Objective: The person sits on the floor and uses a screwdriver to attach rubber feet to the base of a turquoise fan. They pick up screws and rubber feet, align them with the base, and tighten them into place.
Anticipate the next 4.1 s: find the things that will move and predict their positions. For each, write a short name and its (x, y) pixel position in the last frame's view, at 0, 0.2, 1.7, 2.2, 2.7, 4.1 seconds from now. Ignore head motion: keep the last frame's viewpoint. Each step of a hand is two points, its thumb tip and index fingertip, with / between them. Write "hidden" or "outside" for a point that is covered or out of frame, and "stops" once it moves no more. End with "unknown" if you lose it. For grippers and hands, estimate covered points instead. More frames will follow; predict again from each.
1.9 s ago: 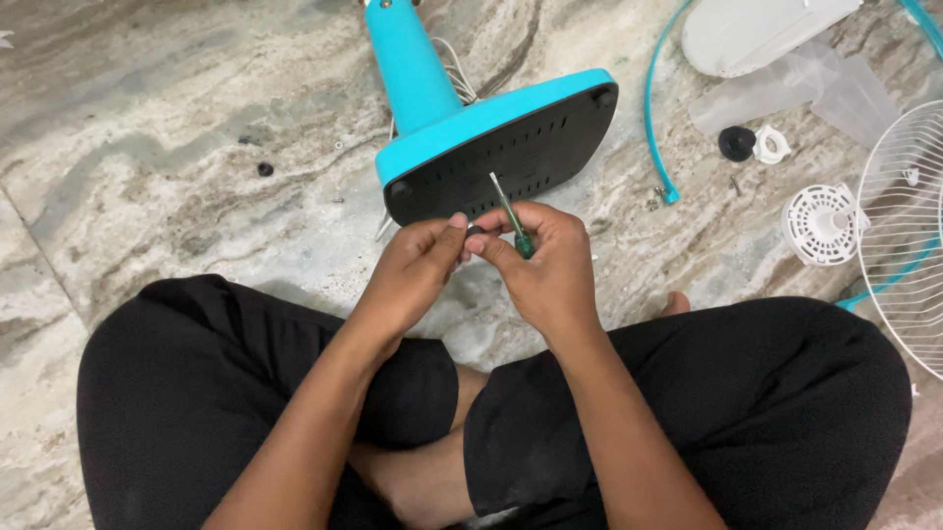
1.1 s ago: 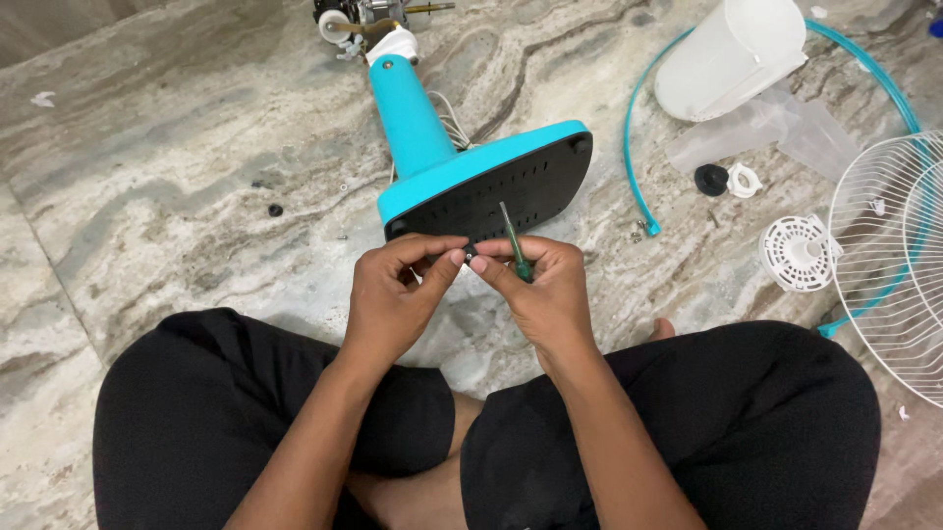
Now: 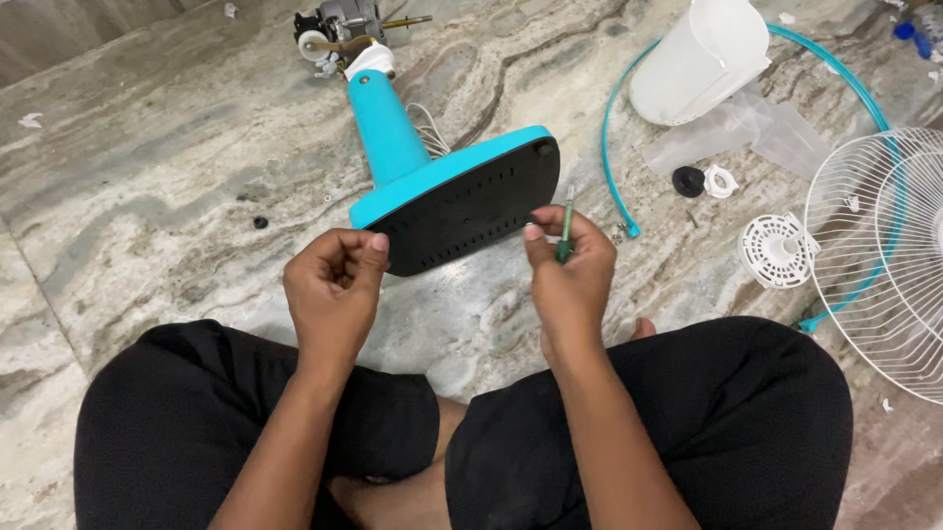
turquoise fan body with black base: (432, 177) (432, 177) (454, 149) (468, 148) (473, 152) (485, 164)
green-handled screwdriver: (566, 233) (586, 235) (488, 264) (477, 271) (476, 273) (494, 268)
black rubber foot with screw: (532, 221) (554, 222) (447, 269) (432, 277) (433, 280) (444, 274)
left hand: (380, 238)/(380, 248) (340, 241)/(348, 248) (387, 227)/(382, 228) (406, 236)/(416, 229) (413, 239)/(421, 229) (444, 283)/(427, 229)
right hand: (523, 232)/(528, 221) (546, 227)/(549, 223) (446, 279)/(447, 266) (433, 284)/(437, 271) (436, 285)/(437, 272) (446, 275)/(456, 271)

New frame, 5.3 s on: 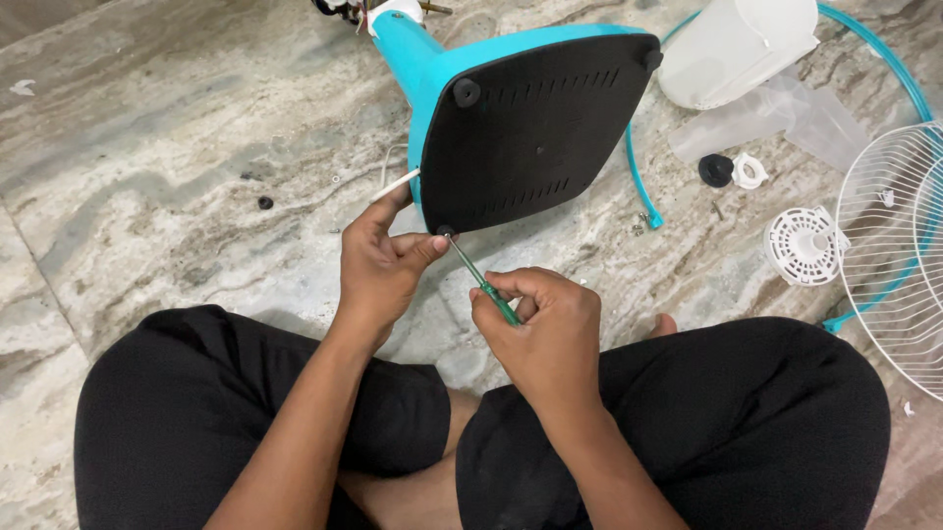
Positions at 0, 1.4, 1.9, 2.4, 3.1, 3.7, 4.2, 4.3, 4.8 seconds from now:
turquoise fan body with black base: (505, 112) (511, 116) (510, 119) (508, 114) (510, 117) (514, 125) stops
green-handled screwdriver: (488, 289) (496, 285) (488, 273) (494, 276) (487, 273) (484, 272) (487, 282) (485, 279) (476, 268)
right hand: (477, 293)/(486, 274) (483, 287)/(488, 275) (493, 275)/(491, 273) (490, 284)/(490, 264) (485, 287)/(486, 261) (490, 266)/(476, 285) (477, 278)/(482, 274) stops

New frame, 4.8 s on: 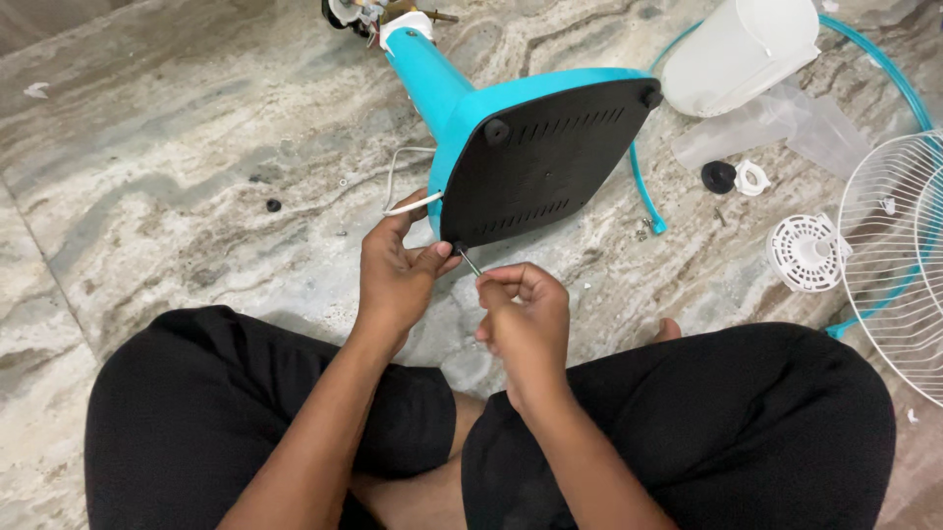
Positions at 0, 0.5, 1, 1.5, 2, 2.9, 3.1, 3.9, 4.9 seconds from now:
green-handled screwdriver: (480, 275) (477, 277) (479, 291) (475, 279) (477, 289) (471, 285) (482, 290) (486, 294) (473, 279)

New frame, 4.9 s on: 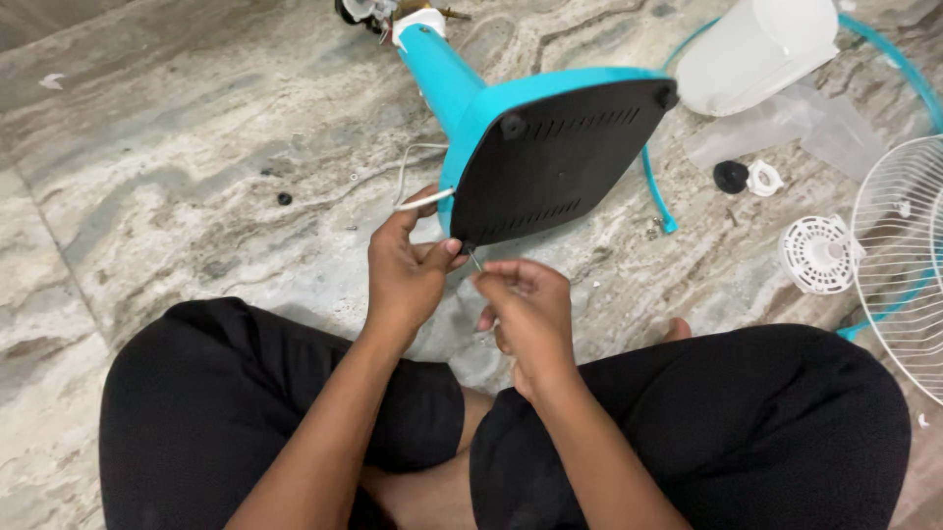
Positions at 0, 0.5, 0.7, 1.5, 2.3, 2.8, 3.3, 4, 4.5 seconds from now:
turquoise fan body with black base: (528, 137) (528, 137) (527, 142) (527, 140) (528, 143) (523, 148) (517, 158) (465, 168) (458, 167)
green-handled screwdriver: (483, 277) (501, 305) (499, 307) (480, 278) (477, 278) (500, 310) (517, 294) (457, 287) (453, 293)
black rubber foot with screw: (469, 247) (467, 247) (466, 251) (465, 248) (466, 251) (463, 251) (451, 253) (428, 259) (425, 264)
left hand: (450, 244)/(438, 188) (455, 244)/(441, 188) (452, 246)/(437, 188) (452, 246)/(439, 187) (454, 246)/(441, 191) (469, 264)/(444, 189) (469, 264)/(442, 198) (421, 265)/(398, 232) (404, 271)/(386, 246)
right hand: (473, 283)/(479, 275) (484, 274)/(485, 271) (481, 277)/(481, 275) (475, 286)/(475, 278) (473, 279)/(468, 281) (494, 275)/(486, 275) (512, 262)/(506, 262) (452, 296)/(449, 288) (450, 303)/(447, 297)

